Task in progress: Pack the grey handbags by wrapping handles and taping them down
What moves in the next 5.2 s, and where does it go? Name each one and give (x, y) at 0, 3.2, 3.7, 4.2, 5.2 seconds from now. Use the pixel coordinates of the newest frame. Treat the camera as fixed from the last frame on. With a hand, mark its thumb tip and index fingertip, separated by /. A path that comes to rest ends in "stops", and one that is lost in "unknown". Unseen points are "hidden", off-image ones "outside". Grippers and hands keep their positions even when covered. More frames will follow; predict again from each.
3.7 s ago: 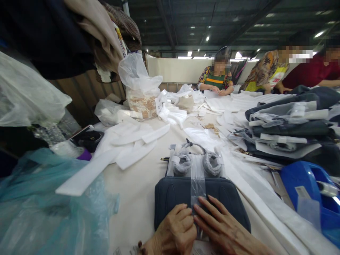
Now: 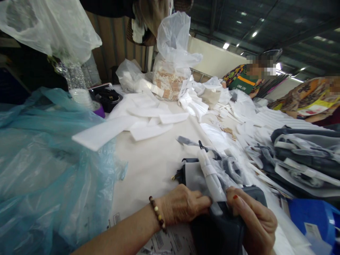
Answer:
grey handbag with wrapped handles: (220, 202) (254, 187) (246, 168) (248, 163) (243, 149)
brown hang tag with string: hidden hidden hidden (298, 188) (260, 155)
left hand: (209, 211)/(204, 206) (250, 152)/(238, 145) (231, 152)/(225, 155) (234, 152)/(227, 154) (248, 163)/(251, 159)
right hand: (235, 200)/(240, 223) (218, 193)/(225, 189) (289, 200)/(279, 191) (320, 198)/(296, 194) (294, 141)/(280, 141)

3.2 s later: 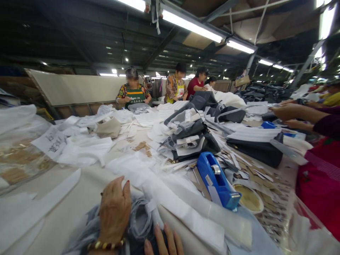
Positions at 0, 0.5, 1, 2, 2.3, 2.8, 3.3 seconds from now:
grey handbag with wrapped handles: (133, 241) (131, 212) (121, 213) (74, 234) stops
brown hang tag with string: hidden hidden (185, 166) (130, 188) (124, 191) (127, 194) (140, 168)
left hand: (127, 189)/(124, 182) (128, 190)/(131, 193) (128, 188)/(131, 191) (139, 193)/(142, 183) (131, 189)/(134, 192) (123, 190)/(121, 195) (120, 190)/(119, 194)
right hand: (144, 251)/(141, 244) (193, 172)/(189, 169) (191, 166)/(188, 169) (125, 167)/(120, 173) (123, 166)/(120, 171) (125, 196)/(131, 169) (150, 170)/(137, 161)

